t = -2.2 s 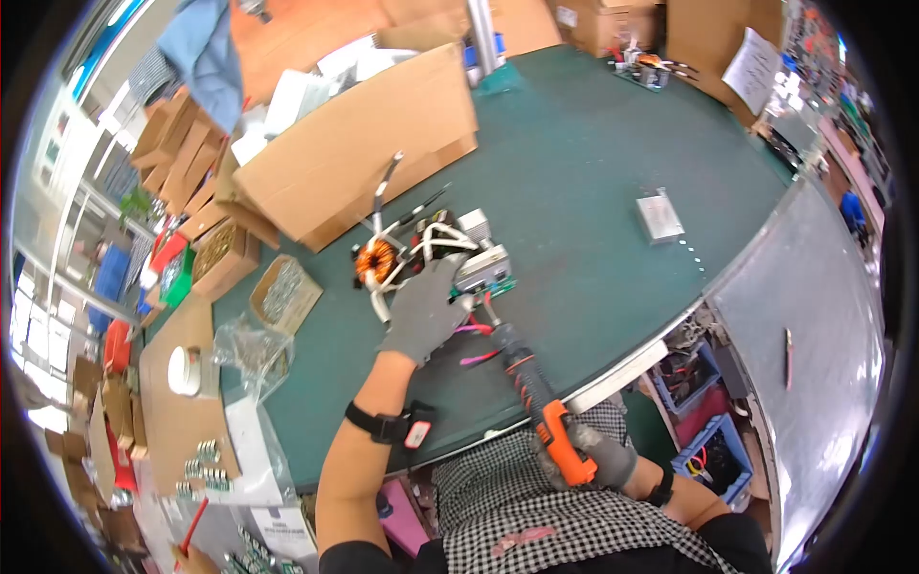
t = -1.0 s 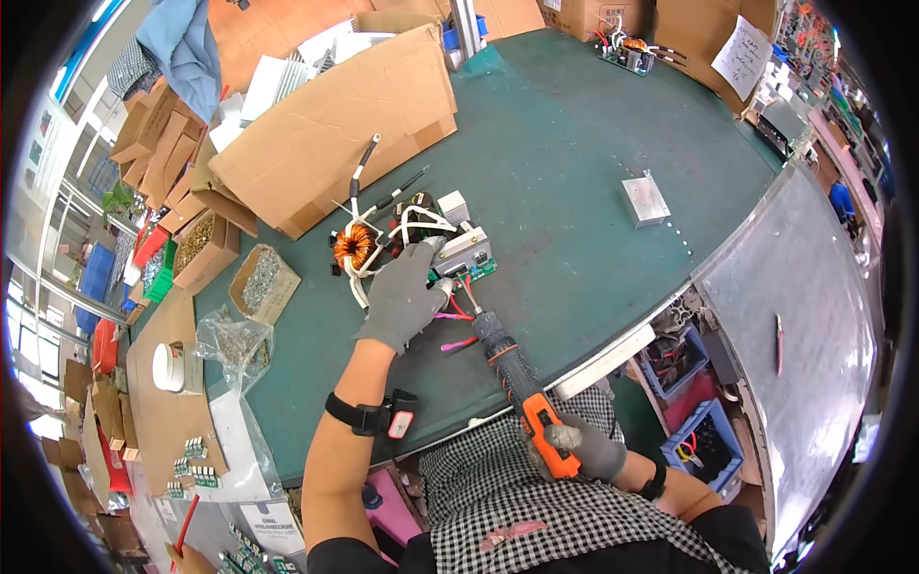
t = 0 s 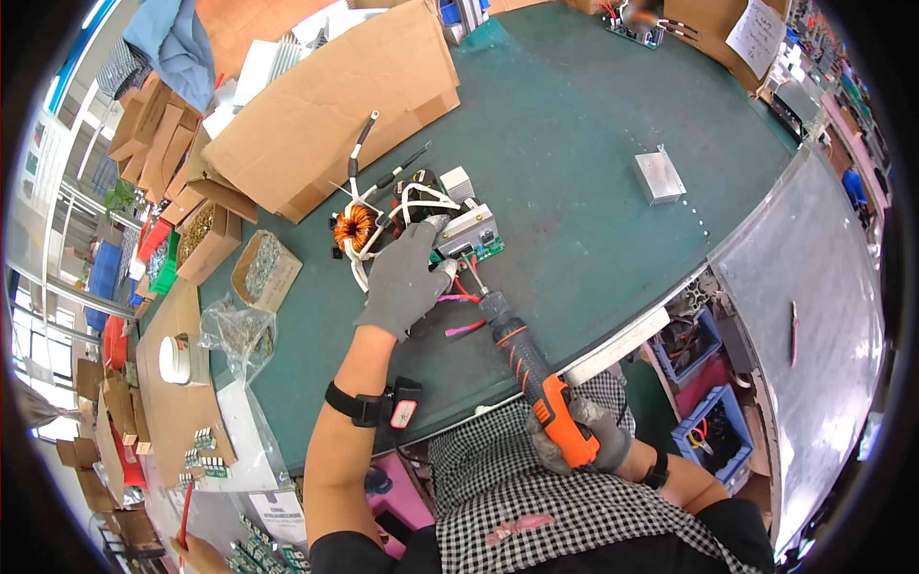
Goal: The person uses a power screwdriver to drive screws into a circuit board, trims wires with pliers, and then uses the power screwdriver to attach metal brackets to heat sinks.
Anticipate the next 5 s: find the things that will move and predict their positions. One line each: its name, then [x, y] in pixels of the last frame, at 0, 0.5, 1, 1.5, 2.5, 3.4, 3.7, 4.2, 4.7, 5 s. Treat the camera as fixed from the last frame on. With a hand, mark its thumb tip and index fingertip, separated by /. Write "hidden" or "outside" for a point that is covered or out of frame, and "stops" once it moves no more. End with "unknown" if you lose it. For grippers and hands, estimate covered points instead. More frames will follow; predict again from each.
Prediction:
right hand: [584, 399]/[533, 426] [568, 416]/[530, 429] [568, 416]/[534, 429] [569, 414]/[534, 429] [568, 410]/[537, 422] [577, 406]/[540, 420] [572, 407]/[541, 417] [574, 404]/[541, 416] [566, 399]/[530, 417] [565, 406]/[526, 420]

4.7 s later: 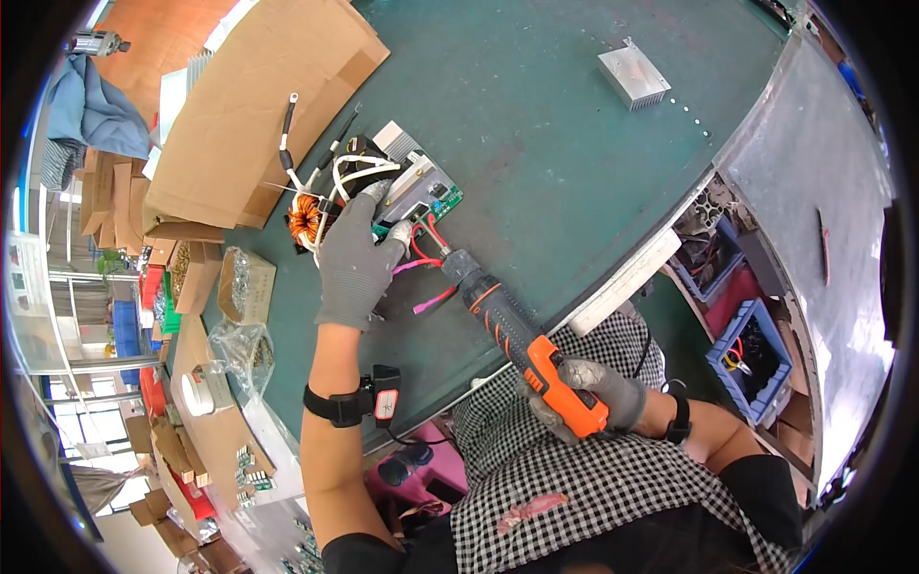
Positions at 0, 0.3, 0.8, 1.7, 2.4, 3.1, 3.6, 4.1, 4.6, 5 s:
orange and black power screwdriver: [523, 342] [521, 342] [523, 342] [521, 338] [523, 340] [526, 342] [528, 341] [527, 340] [557, 341] [661, 252]
left hand: [397, 226]/[379, 187] [400, 225]/[380, 188] [402, 225]/[381, 188] [401, 228]/[388, 197] [405, 225]/[386, 196] [404, 235]/[385, 182] [408, 226]/[422, 207] [410, 218]/[414, 206] [407, 205]/[426, 183] [393, 213]/[382, 180]
right hand: [562, 365]/[528, 386] [561, 374]/[526, 389] [562, 377]/[527, 385] [552, 387]/[528, 379] [560, 384]/[529, 382] [560, 394]/[531, 380] [565, 384]/[532, 382] [561, 388]/[532, 381] [588, 391]/[564, 382] [794, 364]/[677, 231]

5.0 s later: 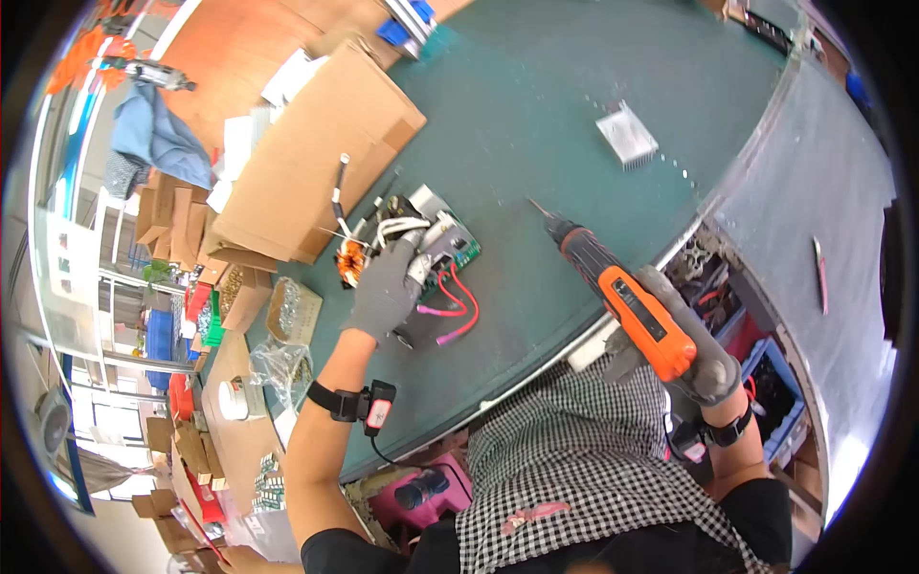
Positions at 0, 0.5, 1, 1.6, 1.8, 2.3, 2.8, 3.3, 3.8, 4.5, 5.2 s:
orange and black power screwdriver: [615, 291] [660, 175] [474, 36] [235, 127] [224, 126] [256, 87] [244, 101] [242, 102] [234, 117] [211, 131] [222, 126]
green circuit board with coil, heat sinks and wires: [412, 244] [416, 280] [422, 282] [395, 285] [392, 285] [399, 282] [412, 279] [406, 274] [412, 281] [415, 284] [410, 277]
left hand: [423, 261]/[416, 234] [381, 240]/[410, 247] [402, 264]/[413, 249] [369, 240]/[403, 239] [373, 241]/[402, 244] [391, 270]/[404, 236] [402, 273]/[406, 254] [398, 265]/[403, 254] [397, 270]/[407, 257] [398, 268]/[410, 263] [391, 269]/[403, 254]
right hand: [731, 377]/[641, 275] [691, 194]/[693, 141] [451, 27]/[464, 5] [200, 116]/[214, 102] [197, 125]/[206, 121] [210, 103]/[235, 78] [197, 120]/[224, 100] [195, 142]/[224, 99] [198, 143]/[223, 110] [173, 177]/[185, 118] [193, 160]/[206, 117]

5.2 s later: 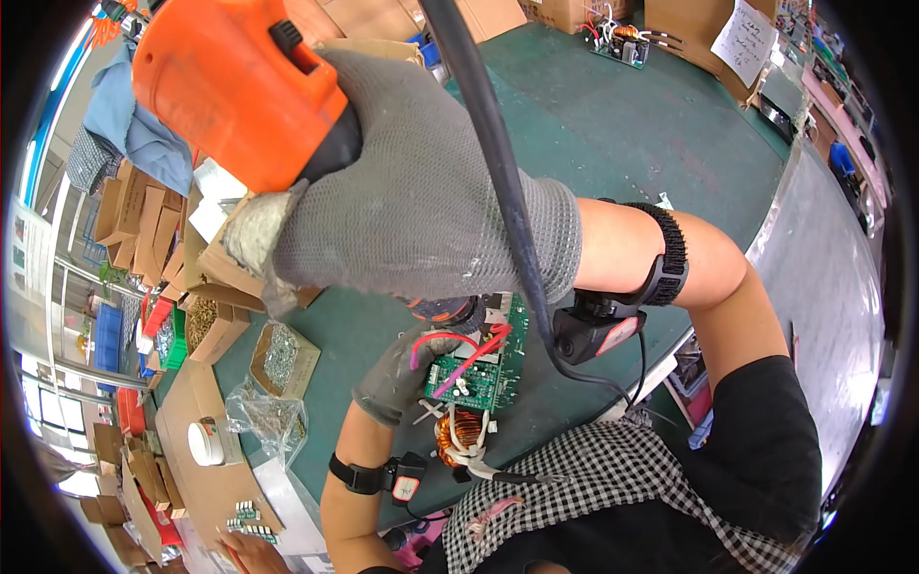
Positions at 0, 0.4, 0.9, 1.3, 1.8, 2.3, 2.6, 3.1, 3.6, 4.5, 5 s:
orange and black power screwdriver: [309, 179] [297, 182] [285, 176] [288, 175] [282, 195] [281, 191] [313, 163] [353, 160] [348, 171] [297, 213] [288, 206]
left hand: [457, 361]/[468, 343] [457, 376]/[465, 350] [456, 372]/[464, 343] [452, 364]/[463, 344] [451, 372]/[460, 349] [455, 369]/[465, 345] [475, 359]/[489, 345] [455, 393]/[458, 340] [457, 384]/[455, 339] [443, 357]/[453, 329] [446, 349]/[453, 328]
right hand: [253, 238]/[267, 145] [236, 248]/[236, 156] [244, 263]/[257, 173] [247, 241]/[260, 154] [253, 251]/[269, 161] [251, 243]/[253, 154] [238, 199]/[258, 107] [261, 223]/[285, 101] [266, 225]/[291, 115] [241, 272]/[248, 153] [237, 249]/[273, 161]

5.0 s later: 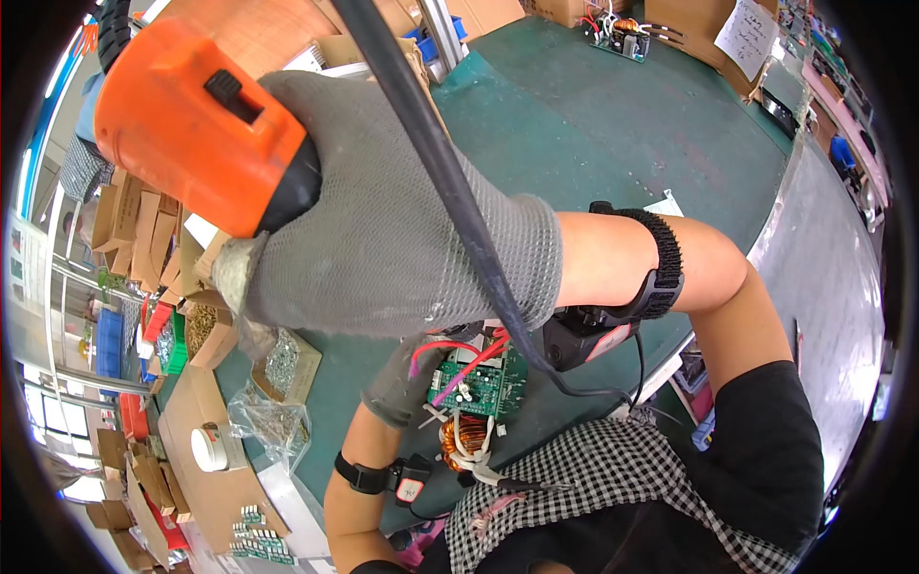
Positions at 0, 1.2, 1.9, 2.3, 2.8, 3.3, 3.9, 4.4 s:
orange and black power screwdriver: [280, 218] [546, 228] stops
green circuit board with coil, heat sinks and wires: [478, 382] [475, 362] [445, 352] [419, 348] [454, 339] [449, 361] [442, 365] [536, 390]
pink utility knife: [798, 344] [798, 344] [695, 410] hidden hidden hidden hidden hidden
left hand: [449, 355]/[456, 333] [430, 321]/[446, 313] [387, 314]/[409, 305] [352, 322]/[366, 301] [383, 321]/[399, 296] [379, 335]/[397, 315] [377, 328]/[398, 314] [497, 348]/[455, 279]
right hand: [221, 281]/[257, 177] [760, 395]/[758, 388] [690, 413]/[689, 415] [692, 372]/[697, 369] [672, 364]/[678, 354] [671, 348]/[671, 353] [707, 372]/[705, 381] [730, 441]/[723, 424]

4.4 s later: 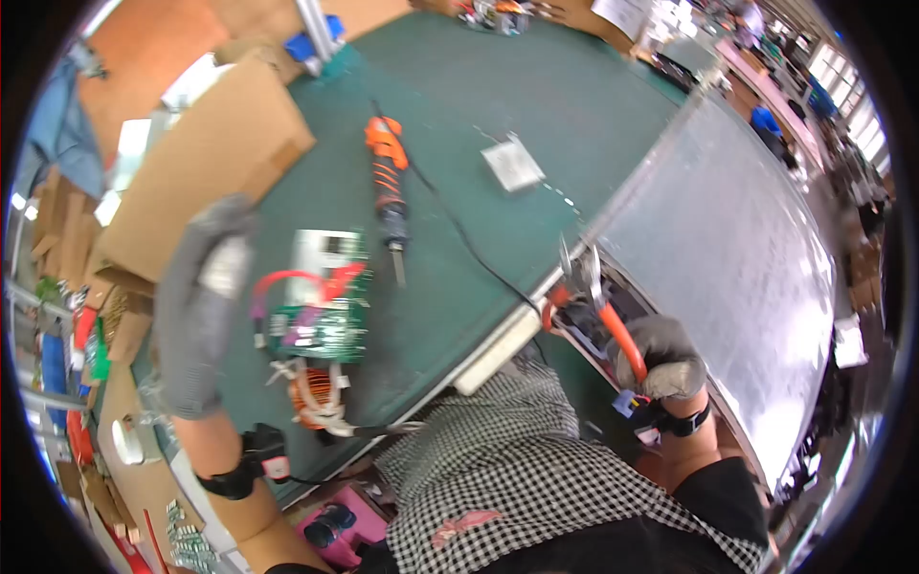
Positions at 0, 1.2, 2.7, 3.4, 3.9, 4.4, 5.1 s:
green circuit board with coil, heat sinks and wires: [322, 319] [297, 329] [305, 336] [277, 334] [249, 316] [259, 313] [258, 308]
orange-handled cutting pliers: [596, 309] [371, 216] [311, 248] [304, 213] [302, 208] [308, 233] [332, 243]
left hand: [246, 246]/[232, 195] [294, 276]/[298, 251] [299, 272]/[302, 236] [274, 272]/[301, 248] [254, 257]/[289, 239] [269, 259]/[309, 245] [260, 252]/[312, 245]
right hand: [639, 394]/[626, 375] [413, 167]/[398, 170] [353, 207]/[363, 182] [322, 173]/[308, 164] [326, 170]/[315, 168] [338, 204]/[323, 201] [353, 222]/[346, 213]

